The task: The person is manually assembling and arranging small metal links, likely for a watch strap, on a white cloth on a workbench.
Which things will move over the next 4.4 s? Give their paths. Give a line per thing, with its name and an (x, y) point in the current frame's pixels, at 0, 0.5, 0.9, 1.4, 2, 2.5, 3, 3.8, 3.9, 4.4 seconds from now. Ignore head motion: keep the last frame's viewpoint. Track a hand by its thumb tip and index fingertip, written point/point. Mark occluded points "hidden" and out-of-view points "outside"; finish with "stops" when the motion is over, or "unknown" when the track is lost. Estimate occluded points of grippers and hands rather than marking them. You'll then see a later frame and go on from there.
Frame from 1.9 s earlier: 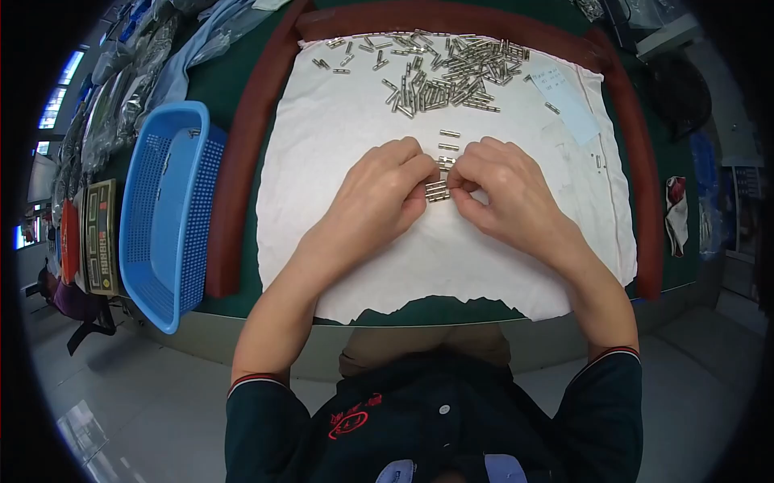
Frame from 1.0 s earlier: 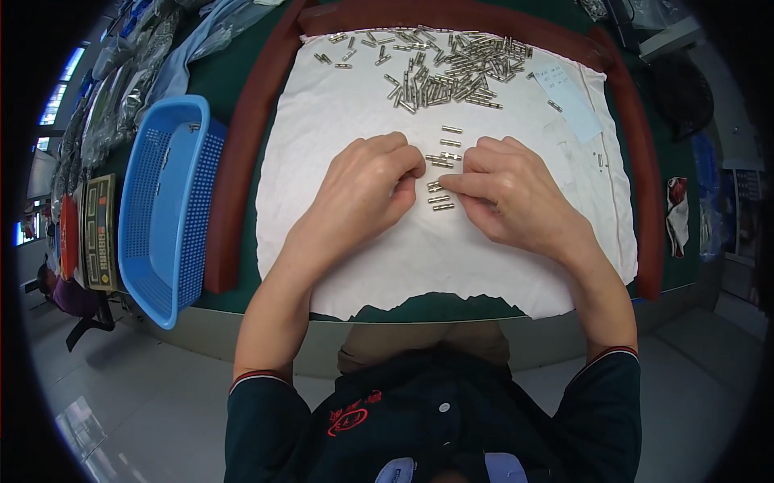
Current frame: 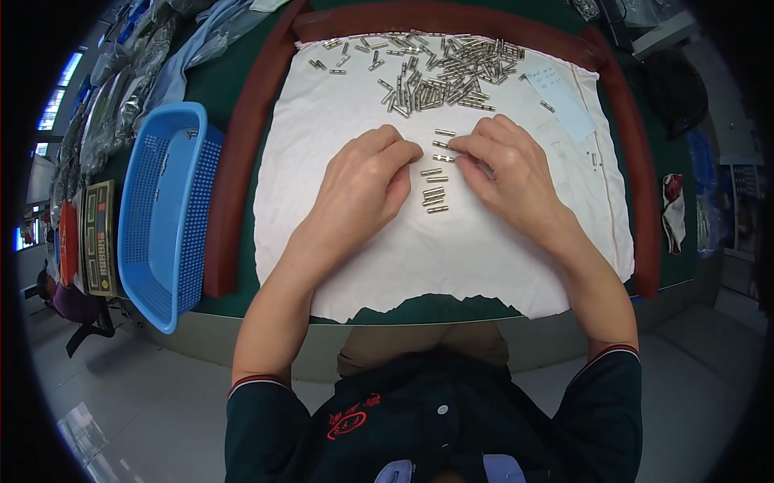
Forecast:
bunch of small metal links: (435, 180) (432, 183) (432, 186) (433, 189) (436, 198) hidden hidden (156, 159) (146, 181) hidden
left hand: (394, 168)/(410, 157) (385, 162)/(408, 148) (391, 159)/(409, 144) (399, 173)/(422, 162) (417, 207)/(415, 180) (411, 199)/(416, 193) (407, 202)/(411, 194) (155, 166)/(149, 164) (146, 178)/(136, 181) (363, 130)/(353, 120)
right hand: (461, 161)/(457, 151) (460, 153)/(446, 141) (471, 154)/(453, 152) (455, 172)/(454, 170) (472, 133)/(468, 131) (465, 139)/(462, 136) (464, 139)/(462, 135) (467, 137)/(464, 137) (475, 139)/(472, 139) (468, 129)/(464, 123)

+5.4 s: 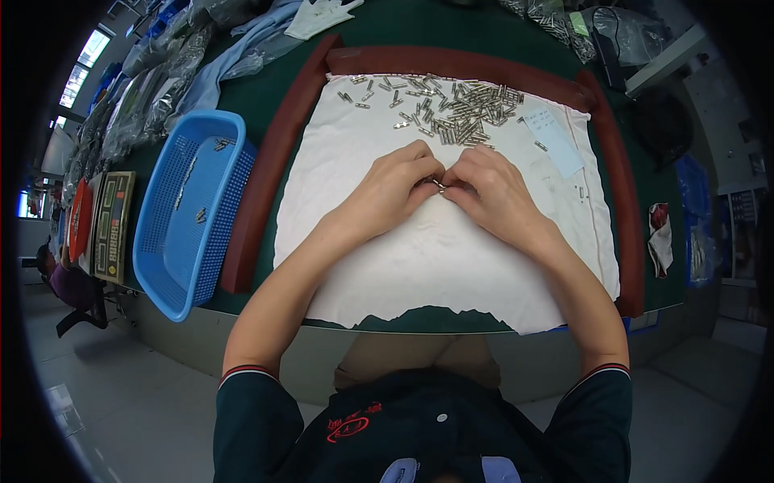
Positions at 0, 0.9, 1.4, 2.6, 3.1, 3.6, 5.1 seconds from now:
bunch of small metal links: (438, 185) (434, 193) (436, 194) (433, 188) (437, 195) (437, 201) (435, 206)
left hand: (427, 188)/(433, 176) (421, 181)/(427, 174) (405, 186)/(401, 181) (405, 188)/(425, 173) (409, 192)/(428, 176) (411, 211)/(410, 202) (398, 207)/(418, 196)
right hand: (449, 190)/(450, 180) (448, 201)/(449, 189) (443, 182)/(439, 176) (436, 213)/(438, 214) (465, 206)/(468, 203) (459, 210)/(461, 210) (459, 208)/(448, 199)

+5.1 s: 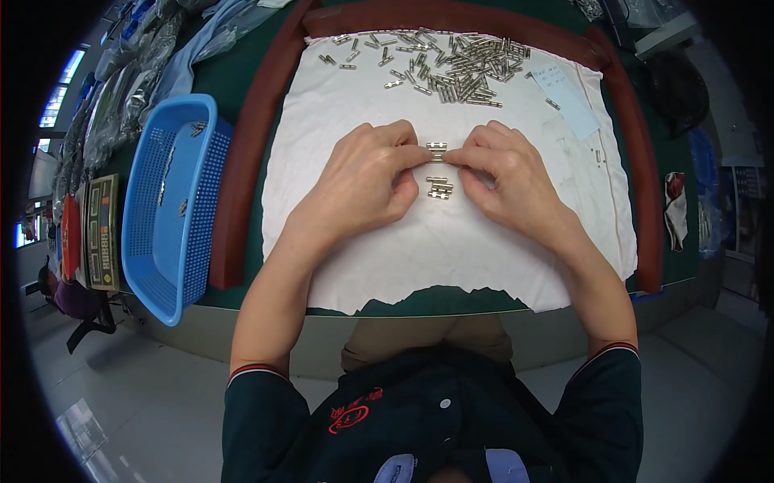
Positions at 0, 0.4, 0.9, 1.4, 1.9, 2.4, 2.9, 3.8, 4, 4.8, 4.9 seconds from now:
bunch of small metal links: (438, 173) (439, 177) (438, 177) (436, 175) (434, 173) (432, 170) (425, 185) hidden hidden hidden hidden
left hand: (395, 175)/(417, 162) (393, 169)/(416, 154) (415, 190)/(422, 156) (419, 187)/(424, 171) (410, 180)/(423, 159) (420, 176)/(410, 170) (412, 146)/(434, 175) (358, 113)/(370, 99) (424, 101)/(443, 92) (429, 119)/(436, 110) (427, 123)/(433, 114)
right hand: (465, 173)/(451, 164) (470, 167)/(453, 159) (485, 140)/(472, 135) (483, 135)/(473, 131) (483, 134)/(474, 132) (473, 186)/(469, 179) (455, 184)/(465, 177) (492, 115)/(491, 115) (489, 115)/(490, 114) (473, 117)/(479, 109) (471, 125)/(477, 118)

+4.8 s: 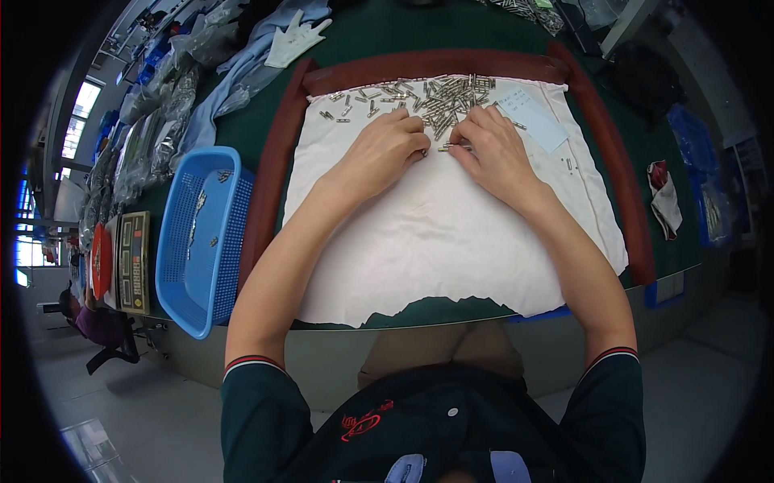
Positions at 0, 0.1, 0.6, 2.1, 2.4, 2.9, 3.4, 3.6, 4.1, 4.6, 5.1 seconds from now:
bunch of small metal links: (440, 149) (436, 157) (434, 177) (433, 178) (434, 181) (434, 180) (435, 181) (435, 182) (436, 184) (436, 184) (436, 191)
left hand: (415, 157)/(419, 149) (413, 160)/(416, 152) (417, 166)/(423, 155) (400, 175)/(402, 170) (399, 173)/(401, 168) (405, 180)/(406, 176) (398, 174)/(410, 162) (402, 179)/(412, 168) (404, 178)/(417, 169) (409, 175)/(414, 166) (413, 189)/(419, 174)
right hand: (452, 150)/(456, 142) (451, 157)/(455, 150) (456, 181)/(457, 176) (457, 190)/(446, 188) (460, 189)/(448, 187) (467, 180)/(443, 168) (461, 180)/(433, 168) (460, 180)/(435, 176) (464, 177)/(436, 160) (460, 179)/(434, 166) (463, 177)/(448, 172)

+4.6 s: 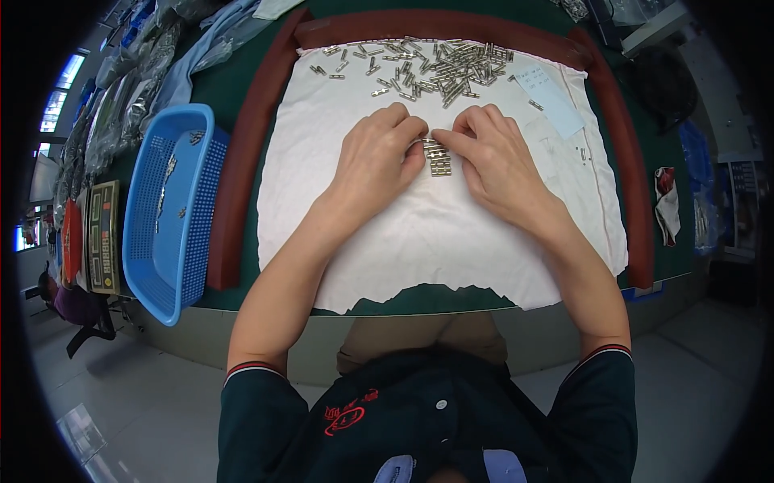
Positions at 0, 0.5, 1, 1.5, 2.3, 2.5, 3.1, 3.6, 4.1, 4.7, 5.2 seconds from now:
bunch of small metal links: (438, 157) (438, 166) (442, 170) (441, 172) (440, 174) (423, 148) (385, 168) (410, 189) (173, 169) hidden hidden
left hand: (408, 144)/(415, 135) (412, 160)/(420, 144) (426, 183)/(421, 158) (422, 170)/(419, 165) (424, 171)/(417, 161) (422, 162)/(420, 167) (376, 140)/(398, 153) (398, 157)/(432, 176) (156, 147)/(182, 149) (298, 129)/(300, 122) (442, 111)/(437, 92)
right hand: (465, 155)/(437, 137) (470, 153)/(453, 145) (469, 142)/(457, 133) (473, 139)/(460, 131) (462, 177)/(472, 172) (452, 198)/(459, 195) (445, 187)/(448, 186) (449, 172)/(452, 169) (460, 133)/(458, 137) (477, 120)/(473, 119) (464, 100)/(455, 85)

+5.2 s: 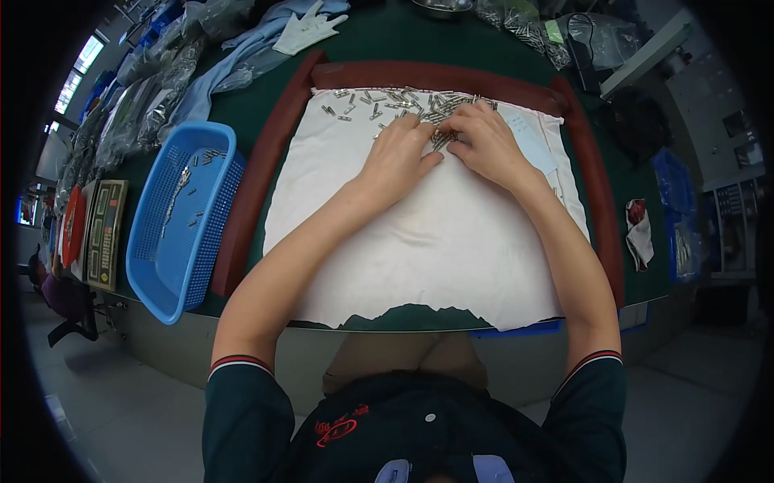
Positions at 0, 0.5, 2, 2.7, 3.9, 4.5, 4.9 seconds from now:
bunch of small metal links: (440, 138) (436, 146) (419, 197) (421, 208) (421, 212) stops
left hand: (432, 155)/(429, 138) (426, 153)/(428, 141) (398, 189)/(406, 181) (396, 202)/(399, 195) (400, 226)/(402, 221) (397, 215)/(402, 210) (395, 210)/(405, 202)
right hand: (451, 146)/(445, 132) (449, 149)/(447, 140) (429, 214)/(436, 211) (432, 197)/(432, 190) (437, 220)/(450, 217) (435, 210)/(451, 209) (437, 204)/(438, 203)

